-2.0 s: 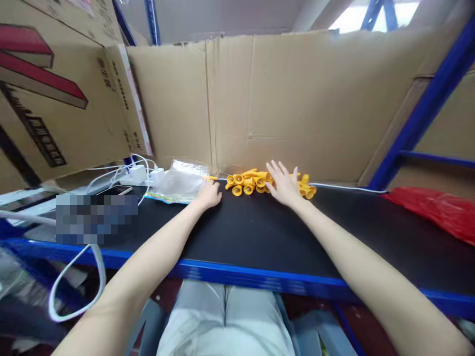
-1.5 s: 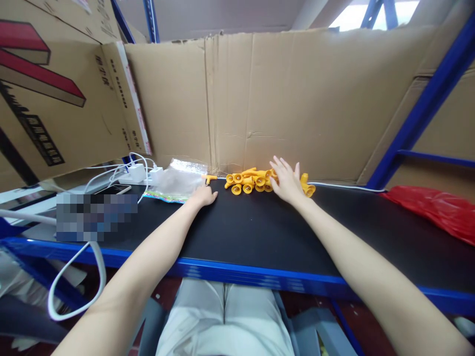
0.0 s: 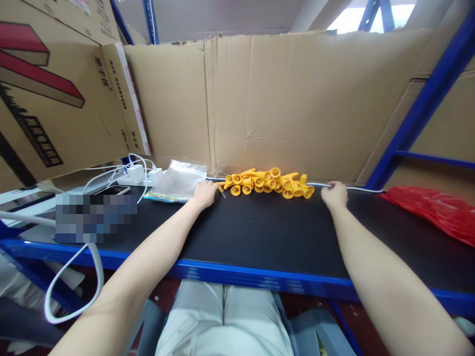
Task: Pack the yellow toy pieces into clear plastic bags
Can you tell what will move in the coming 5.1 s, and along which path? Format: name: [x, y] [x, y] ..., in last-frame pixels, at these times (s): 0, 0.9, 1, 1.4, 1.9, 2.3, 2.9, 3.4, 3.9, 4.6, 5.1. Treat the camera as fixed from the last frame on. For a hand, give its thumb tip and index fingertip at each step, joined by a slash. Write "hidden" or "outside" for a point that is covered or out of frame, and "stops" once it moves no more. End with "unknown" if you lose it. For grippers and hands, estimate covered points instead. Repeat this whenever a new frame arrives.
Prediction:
yellow toy plunger handle with spring: [221, 187] [228, 199] [229, 198] [230, 200] [230, 200] [230, 200] [227, 199] [228, 198] [229, 198] [233, 195] [233, 188]
yellow toy horn cap: hidden hidden hidden hidden [321, 181] [326, 186] [324, 186] [297, 160] [259, 198] [250, 195] [252, 187]
left hand: [213, 191]/[219, 186] [229, 200]/[232, 201] [231, 201]/[233, 202] [233, 202]/[235, 203] [232, 203]/[235, 203] [233, 202]/[236, 202] [223, 197]/[229, 195] [220, 200]/[226, 195] [223, 201]/[227, 197] [227, 199]/[230, 195] [229, 193]/[229, 189]
right hand: [326, 189]/[326, 184] [322, 190]/[321, 186] [319, 189]/[318, 186] [299, 178]/[298, 182] [317, 178]/[314, 184] [316, 191]/[319, 190] [314, 192]/[316, 189] [293, 167]/[301, 156] [268, 204]/[261, 196] [256, 202]/[251, 193] [258, 194]/[251, 182]

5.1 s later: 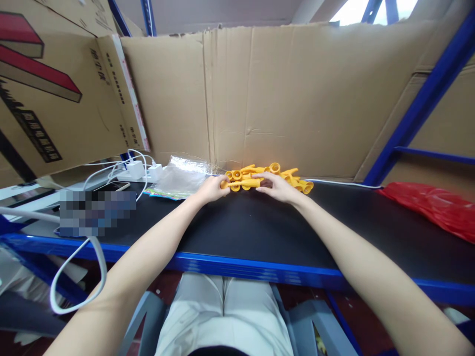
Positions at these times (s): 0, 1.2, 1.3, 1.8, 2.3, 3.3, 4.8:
yellow toy plunger handle with spring: [232, 184] [235, 182] [235, 182] [235, 181] [237, 182] [237, 182] [274, 157]
yellow toy horn cap: [252, 183] [254, 182] [254, 181] [253, 179] [257, 182] [255, 181] [282, 170]
left hand: [228, 189]/[229, 185] [232, 187]/[231, 181] [231, 187]/[230, 181] [232, 187]/[231, 180] [235, 187]/[234, 180] [237, 187]/[232, 181] [237, 195]/[235, 197]
right hand: [257, 189]/[250, 178] [259, 176]/[256, 187] [256, 185]/[255, 179] [257, 183]/[257, 180] [262, 171]/[266, 192] [258, 175]/[263, 186] [280, 171]/[279, 162]

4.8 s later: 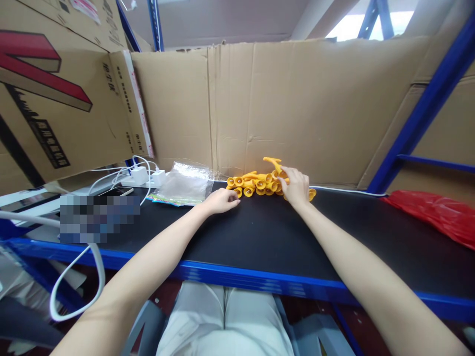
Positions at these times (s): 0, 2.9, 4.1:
clear plastic bag with colorful header: hidden [190, 180] [231, 185]
left hand: [239, 202]/[237, 204] [208, 192]/[205, 193] [225, 199]/[226, 194]

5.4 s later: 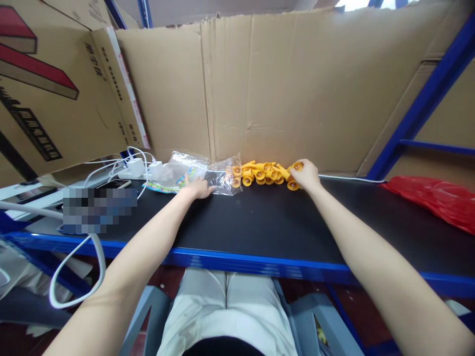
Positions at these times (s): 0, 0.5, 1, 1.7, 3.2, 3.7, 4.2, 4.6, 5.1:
yellow toy plunger handle with spring: [289, 171] [264, 173] [233, 176] [233, 192] [227, 193] [227, 188] [218, 188] [210, 188] [197, 184]
yellow toy horn cap: [298, 166] [277, 171] [253, 176] [252, 192] [245, 192] [245, 188] [238, 192] [231, 189] [217, 181]
clear plastic bag with colorful header: [214, 177] [208, 177] [208, 176] [203, 175] [219, 184] [241, 185] [248, 190] [235, 187] [218, 177]
left hand: [215, 187]/[209, 186] [213, 185]/[202, 182] [210, 187]/[203, 181] [225, 188]/[219, 187] [193, 179]/[189, 172] [214, 179]/[218, 171] [219, 180]/[222, 176] [215, 181]/[219, 172] [197, 174]/[201, 169]

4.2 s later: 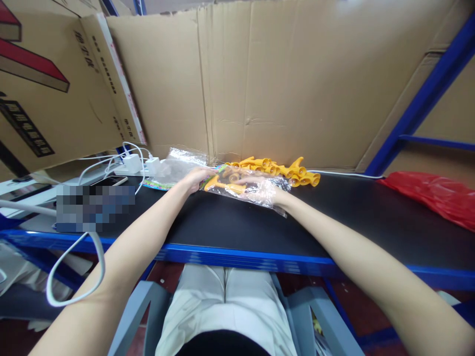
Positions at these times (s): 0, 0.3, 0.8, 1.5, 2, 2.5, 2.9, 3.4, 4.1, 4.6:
yellow toy plunger handle with spring: [217, 184] [208, 185] [195, 181] [195, 183] [194, 182] [193, 183] [191, 183] [200, 187] [213, 195] [207, 192]
yellow toy horn cap: [237, 188] [230, 185] [216, 178] [215, 183] [214, 183] [213, 184] [212, 183] [221, 189] [237, 199] [229, 197]
clear plastic bag with colorful header: [246, 186] [234, 184] [217, 174] [218, 178] [217, 178] [218, 181] [219, 180] [227, 187] [239, 200] [232, 195]
yellow horn toy with T-handle: hidden hidden hidden hidden hidden hidden [247, 174] [240, 175] [231, 182] [224, 181]
left hand: [218, 176]/[221, 172] [213, 177]/[218, 169] [196, 171]/[199, 165] [196, 174]/[201, 168] [197, 173]/[200, 168] [196, 175]/[201, 169] [196, 174]/[202, 169] [205, 178]/[212, 170] [218, 183]/[225, 174] [210, 183]/[216, 172]
right hand: [242, 196]/[235, 184] [241, 192]/[234, 181] [311, 169]/[313, 163] unknown

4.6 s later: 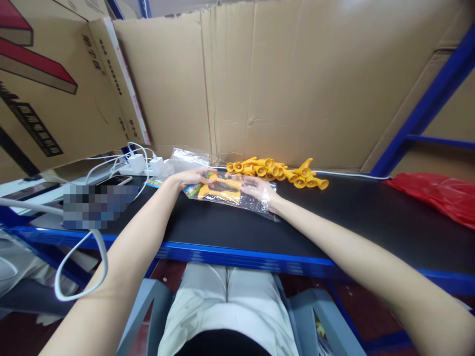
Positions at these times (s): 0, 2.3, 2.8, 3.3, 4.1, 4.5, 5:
yellow toy horn cap: [232, 197] [218, 197] stops
yellow horn toy with T-handle: hidden hidden [329, 163] [324, 161] [253, 190] [248, 187] [248, 183]

